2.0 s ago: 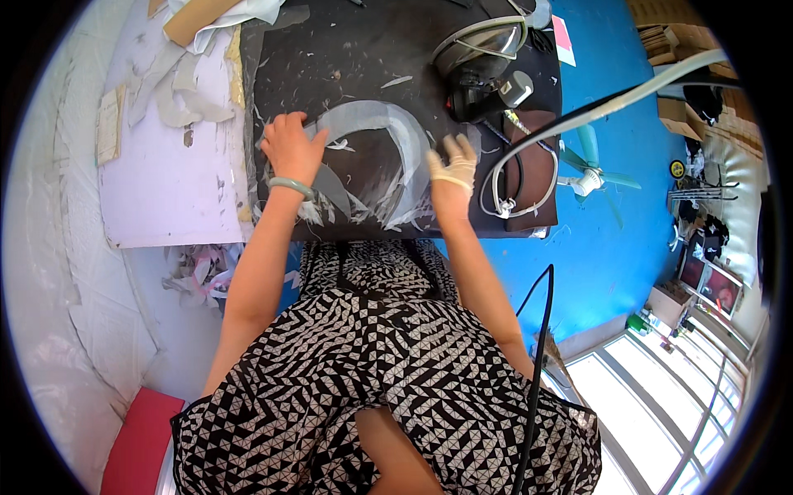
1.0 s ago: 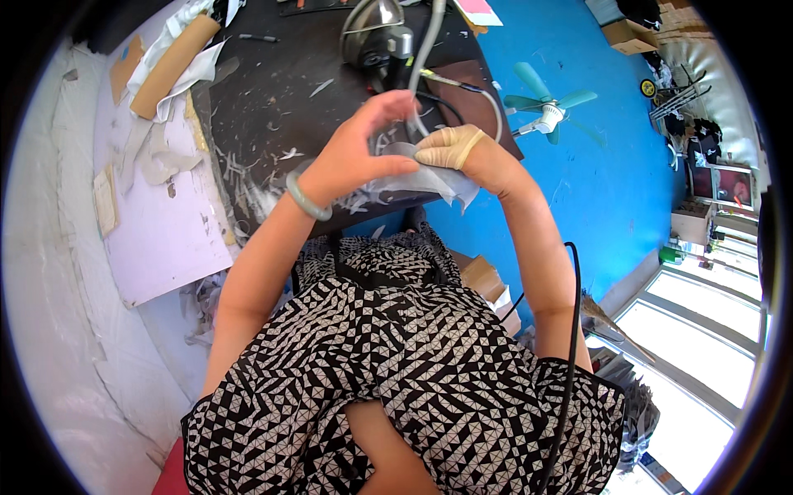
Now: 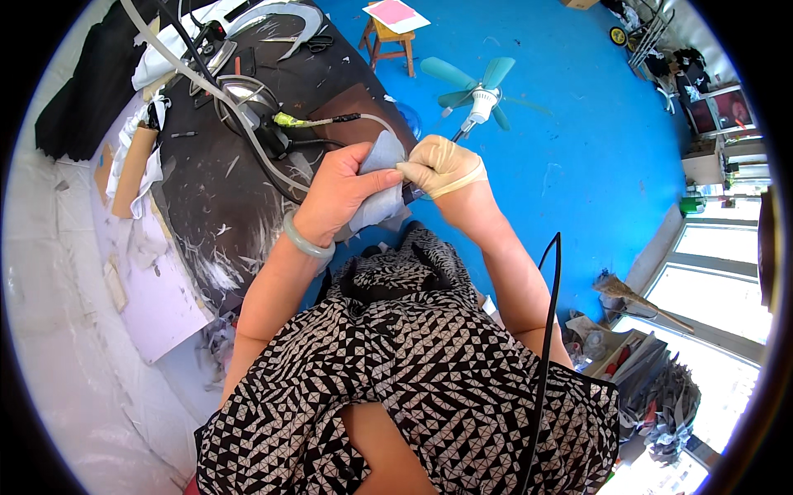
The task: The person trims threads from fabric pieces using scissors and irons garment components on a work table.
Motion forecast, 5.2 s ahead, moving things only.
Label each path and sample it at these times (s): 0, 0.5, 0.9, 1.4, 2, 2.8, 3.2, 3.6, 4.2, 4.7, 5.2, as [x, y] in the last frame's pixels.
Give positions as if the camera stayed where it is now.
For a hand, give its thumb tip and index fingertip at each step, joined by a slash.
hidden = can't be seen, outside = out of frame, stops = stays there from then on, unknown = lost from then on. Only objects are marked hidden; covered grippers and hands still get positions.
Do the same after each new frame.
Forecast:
curved grey fabric piece: [382, 173] [432, 141] [466, 97] [515, 54] [524, 63] [505, 29] [473, 3] outside [384, 1] [336, 20] [306, 12]
left hand: [400, 173]/[400, 166] [449, 146]/[444, 139] [465, 71]/[466, 68] [517, 36]/[509, 37] [508, 25]/[521, 35] [511, 22]/[497, 20] [487, 2]/outside outside outside/[388, 1] [327, 12]/[330, 17] [306, 16]/[316, 17]
right hand: [401, 168]/[413, 169] [509, 126]/[507, 126] [523, 122]/[522, 101] [508, 100]/[526, 81] [551, 81]/[549, 61] [513, 28]/[510, 28] outside outside outside [339, 15]/[346, 15] outside

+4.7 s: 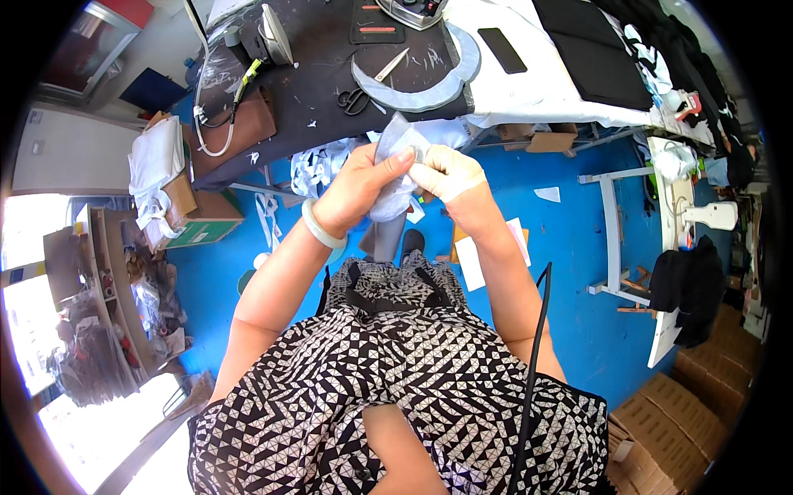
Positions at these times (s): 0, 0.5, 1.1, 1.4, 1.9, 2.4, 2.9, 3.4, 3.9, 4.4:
curved grey fabric piece: [399, 167] [425, 124] [381, 120] [390, 76] [390, 69] [430, 76] [445, 76] [450, 74] [427, 59] [409, 91]
left hand: [403, 152]/[418, 161] [400, 123]/[422, 142] [380, 111]/[391, 105] [361, 74]/[394, 65] [402, 86]/[400, 75] [412, 72]/[420, 76] [439, 78]/[443, 81] [437, 75]/[444, 77] [426, 77]/[435, 81] [376, 68]/[396, 63]
right hand: [409, 171]/[420, 184] [490, 129]/[495, 155] [470, 154]/[482, 137] [400, 123]/[415, 94] [406, 93]/[411, 94] [446, 72]/[448, 80] [463, 71]/[457, 70] [465, 71]/[459, 68] [440, 69]/[436, 56] [439, 111]/[431, 102]

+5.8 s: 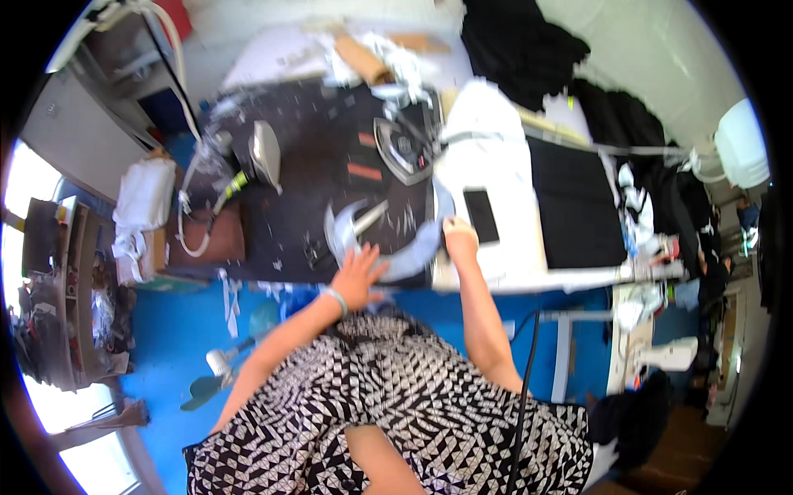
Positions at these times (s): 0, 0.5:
curved grey fabric piece: [413, 254] [425, 264]
right hand: [447, 223]/[448, 220] [517, 159]/[510, 148]

